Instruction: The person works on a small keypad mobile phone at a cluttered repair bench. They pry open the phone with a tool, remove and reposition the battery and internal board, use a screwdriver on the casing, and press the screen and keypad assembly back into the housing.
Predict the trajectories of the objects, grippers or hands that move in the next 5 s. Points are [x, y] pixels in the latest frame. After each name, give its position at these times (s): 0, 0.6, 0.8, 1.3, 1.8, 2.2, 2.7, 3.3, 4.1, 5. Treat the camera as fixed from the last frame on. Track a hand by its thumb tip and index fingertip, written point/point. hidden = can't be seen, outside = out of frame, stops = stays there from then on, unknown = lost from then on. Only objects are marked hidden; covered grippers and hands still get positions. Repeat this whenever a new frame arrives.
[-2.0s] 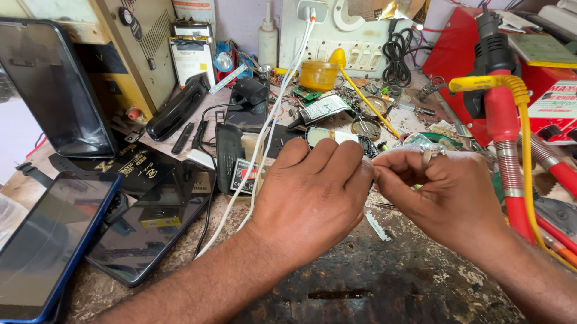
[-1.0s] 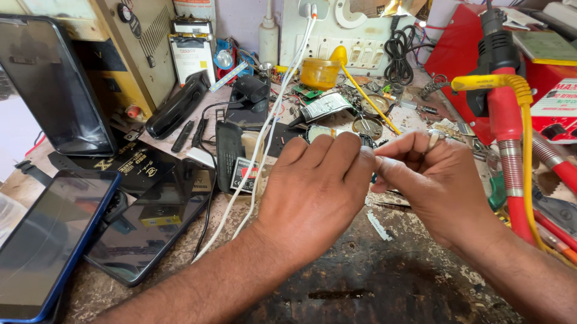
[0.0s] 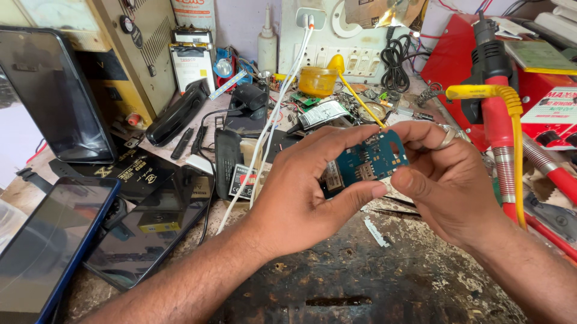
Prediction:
blue phone circuit board with screen and keypad: [364, 162] [377, 178] [382, 183] [378, 173] [377, 171] [380, 181] [373, 175] [376, 185] [373, 186] [350, 147]
left hand: [379, 194]/[374, 128] [380, 205]/[391, 147] [375, 209]/[395, 150] [379, 202]/[391, 139] [364, 194]/[382, 140] [365, 203]/[388, 150] [368, 199]/[383, 144] [367, 203]/[386, 154] [363, 205]/[380, 155] [336, 141]/[334, 100]
right hand: [402, 177]/[391, 139] [391, 205]/[406, 162] [383, 216]/[408, 174] [396, 209]/[402, 152] [373, 208]/[397, 160] [375, 217]/[403, 169] [395, 186]/[397, 156] [398, 188]/[402, 157] [391, 188]/[388, 142] [374, 187]/[369, 171]

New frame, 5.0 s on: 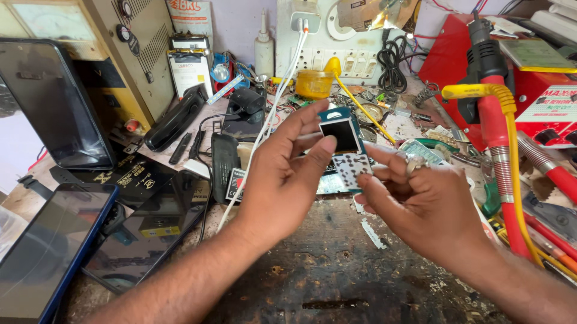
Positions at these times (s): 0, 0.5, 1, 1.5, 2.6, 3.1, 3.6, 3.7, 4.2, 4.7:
blue phone circuit board with screen and keypad: [345, 148] [340, 157] [360, 158] [356, 168] [374, 156] [362, 157] [352, 150] [348, 151] [367, 159] [365, 177]
left hand: [330, 143]/[327, 102] [336, 163]/[333, 109] [354, 185]/[359, 122] [349, 189]/[351, 132] [359, 190]/[352, 141] [359, 187]/[355, 126] [339, 174]/[336, 111] [343, 175]/[339, 116] [369, 198]/[369, 133] [385, 224]/[369, 113]
right hand: [370, 189]/[366, 172] [348, 201]/[350, 162] [359, 202]/[362, 185] [352, 212]/[345, 189] [373, 186]/[378, 128] [378, 174]/[379, 170] [374, 180]/[371, 151] [360, 209]/[361, 157] [373, 183]/[385, 159] [380, 187]/[383, 161]

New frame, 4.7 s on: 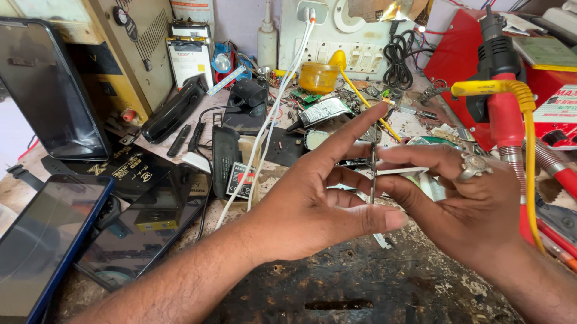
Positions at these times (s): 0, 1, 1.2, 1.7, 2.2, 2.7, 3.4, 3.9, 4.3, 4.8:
left hand: [397, 225]/[381, 108] [393, 241]/[389, 121] [393, 242]/[387, 123] [390, 242]/[392, 128] [388, 233]/[383, 118] [390, 246]/[389, 125] [392, 240]/[385, 126] [392, 241]/[384, 126] [391, 239]/[383, 125] [376, 219]/[371, 112]
right hand: [388, 186]/[393, 159] [379, 195]/[392, 178] [379, 197]/[393, 181] [381, 193]/[396, 184] [383, 191]/[390, 172] [382, 198]/[391, 180] [380, 192]/[394, 181] [381, 192]/[388, 179] [384, 188]/[391, 177] [378, 194]/[378, 164]

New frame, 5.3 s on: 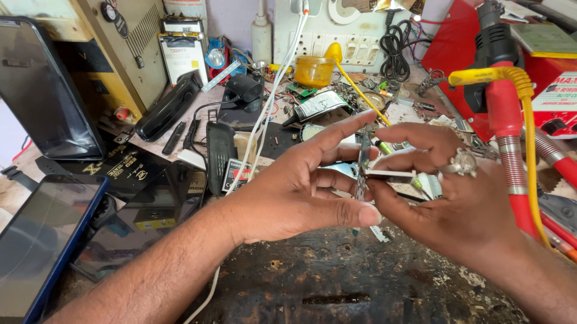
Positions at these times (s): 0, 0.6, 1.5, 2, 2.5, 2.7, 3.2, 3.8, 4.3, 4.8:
blue phone circuit board with screen and keypad: [362, 175] [366, 182] [355, 175] [363, 181] [357, 174] [360, 173] [360, 175] [360, 178] [350, 183] [356, 188]
left hand: [369, 221]/[372, 113] [375, 234]/[376, 125] [362, 220]/[368, 114] [369, 231]/[379, 122] [372, 215]/[367, 120] [377, 216]/[371, 119] [375, 218]/[366, 124] [369, 220]/[372, 122] [349, 180]/[362, 128] [352, 179]/[360, 136]
right hand: [371, 190]/[392, 140] [376, 195]/[384, 156] [368, 187]/[382, 133] [379, 190]/[402, 149] [366, 188]/[386, 131] [370, 181]/[400, 130] [369, 183]/[397, 139] [373, 184]/[401, 132] [365, 190]/[376, 153] [370, 195]/[382, 134]

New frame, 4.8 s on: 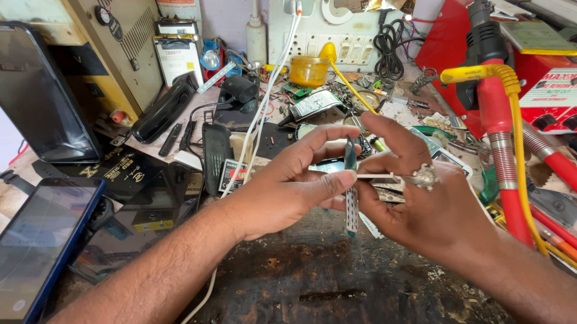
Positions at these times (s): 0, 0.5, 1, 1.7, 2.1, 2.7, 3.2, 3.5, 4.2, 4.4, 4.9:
blue phone circuit board with screen and keypad: [351, 185] [340, 231] [339, 240] [336, 229] [336, 229] [338, 227] [341, 217] [338, 216] [340, 215] stops
black tweezers: hidden hidden hidden [370, 222] [370, 222] [390, 184] [371, 201] [370, 204] [367, 207] [369, 210] [366, 203]
left hand: [347, 176]/[354, 135] [325, 235]/[340, 185] [328, 262]/[349, 219] [318, 246]/[329, 212] [316, 245]/[331, 207] [317, 240]/[324, 211] [326, 237]/[322, 204] [327, 236]/[321, 203] [325, 235]/[320, 201] [327, 235]/[323, 198] [324, 232]/[321, 199]
right hand: [365, 192]/[374, 132] [346, 228]/[317, 174] [341, 232]/[327, 172] [376, 243]/[366, 209] [380, 238]/[367, 198] [403, 191]/[394, 170] [358, 214]/[353, 195] [357, 224]/[354, 203] [349, 242]/[345, 203] [347, 242]/[354, 207] [351, 238]/[348, 199]

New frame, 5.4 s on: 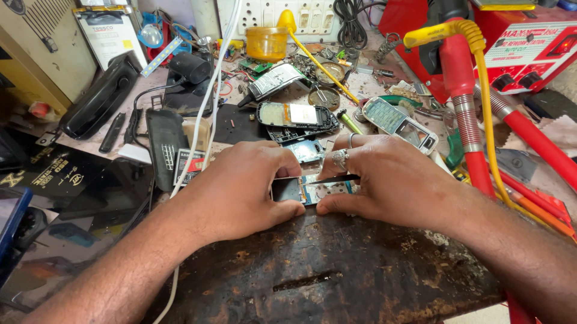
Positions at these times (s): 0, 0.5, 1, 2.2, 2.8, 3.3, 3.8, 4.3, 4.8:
right hand: [326, 213]/[318, 177] [320, 210]/[322, 170] [324, 209]/[326, 176] [322, 211]/[322, 173] [323, 209]/[322, 184] [322, 210]/[320, 173] [321, 207]/[324, 177] [324, 206]/[324, 179] [318, 205]/[330, 178]

